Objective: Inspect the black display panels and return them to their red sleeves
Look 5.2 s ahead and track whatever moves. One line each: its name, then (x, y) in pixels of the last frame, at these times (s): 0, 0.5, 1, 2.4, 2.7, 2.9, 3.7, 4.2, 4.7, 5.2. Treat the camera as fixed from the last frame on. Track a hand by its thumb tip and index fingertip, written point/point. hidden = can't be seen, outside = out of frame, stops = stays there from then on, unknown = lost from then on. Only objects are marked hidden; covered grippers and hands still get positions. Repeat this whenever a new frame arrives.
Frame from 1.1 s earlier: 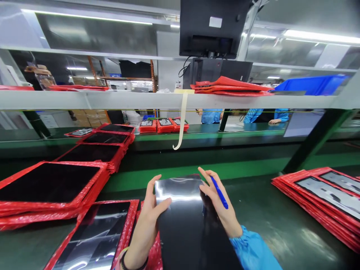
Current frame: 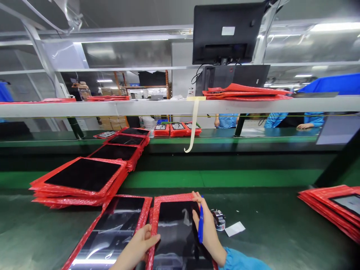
blue pen: (201, 224) (199, 226) (200, 227) (240, 249) outside outside (231, 262) (255, 245) (259, 213) (245, 225)
black display panel: (180, 236) (181, 239) (178, 239) (109, 234) (112, 234) (117, 235) (126, 206) stops
red bubble-wrap sleeve: (179, 232) (179, 232) (178, 234) (113, 233) (115, 233) (120, 234) (131, 200) stops
black display panel: hidden hidden hidden (182, 244) (182, 244) (182, 244) (184, 243) (181, 216) (189, 202) (180, 196)
left hand: (162, 233)/(154, 236) (164, 221)/(159, 216) (160, 225)/(154, 226) (98, 222)/(96, 220) (95, 223)/(94, 218) (112, 223)/(111, 212) (172, 228)/(169, 223) (173, 201)/(168, 190) (178, 180)/(172, 168) (165, 185)/(160, 174)
right hand: (193, 213)/(192, 203) (193, 217)/(190, 206) (190, 214)/(188, 207) (222, 226)/(209, 228) (198, 264)/outside (198, 267)/outside (202, 247)/(210, 261) (233, 222)/(221, 218) (228, 196)/(218, 184) (218, 218)/(210, 186)

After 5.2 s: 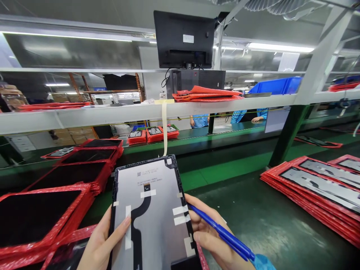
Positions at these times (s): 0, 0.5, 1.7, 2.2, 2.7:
blue pen: (221, 232) (219, 235) hidden (235, 233) (227, 219)
black display panel: (152, 218) (153, 221) hidden (178, 221) (162, 216)
left hand: (133, 208)/(129, 193) (135, 218)/(127, 199) unknown
right hand: (194, 233)/(184, 195) (180, 217)/(178, 213) unknown

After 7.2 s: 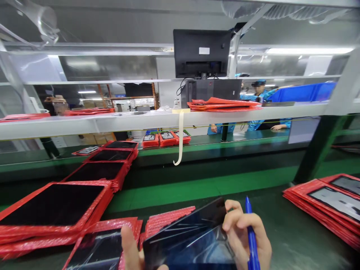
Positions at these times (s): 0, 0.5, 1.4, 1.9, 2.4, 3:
blue pen: (251, 236) (239, 226) (244, 214) (254, 216) (236, 209) (214, 224)
black display panel: (191, 241) (195, 240) (197, 236) (196, 243) (194, 243) (178, 249)
right hand: (227, 225)/(236, 231) (217, 210)/(224, 206) (222, 199)/(229, 202) (226, 200)/(234, 198) (216, 197)/(221, 192) (205, 207)/(205, 201)

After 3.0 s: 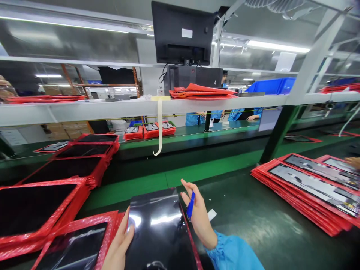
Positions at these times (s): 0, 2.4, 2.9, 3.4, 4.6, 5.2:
blue pen: (191, 205) (204, 242) (207, 265) outside (223, 223) (210, 207)
black display panel: (159, 232) outside outside outside stops
red bubble-wrap sleeve: (191, 244) outside outside outside stops
black display panel: hidden (151, 257) (151, 257) (151, 257) (147, 239) (146, 210)
left hand: (130, 217)/(127, 206) (33, 269)/(39, 259) outside/(22, 264) unknown
right hand: (184, 191)/(185, 186) (190, 226)/(185, 245) (174, 265)/outside outside (203, 203)/(192, 203) (181, 200)/(179, 191)

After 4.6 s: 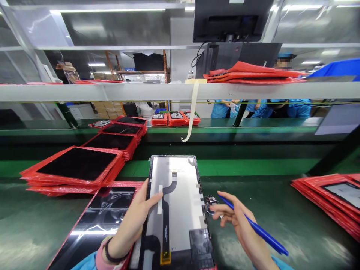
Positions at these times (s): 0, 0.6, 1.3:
blue pen: (256, 227) (244, 206) (233, 203)
black display panel: (175, 214) (179, 189) (176, 185)
left hand: (163, 188)/(159, 175) (162, 169)/(155, 154) (162, 174)/(153, 160)
right hand: (232, 199)/(218, 196) (211, 190)/(208, 181) (200, 185)/(207, 195)

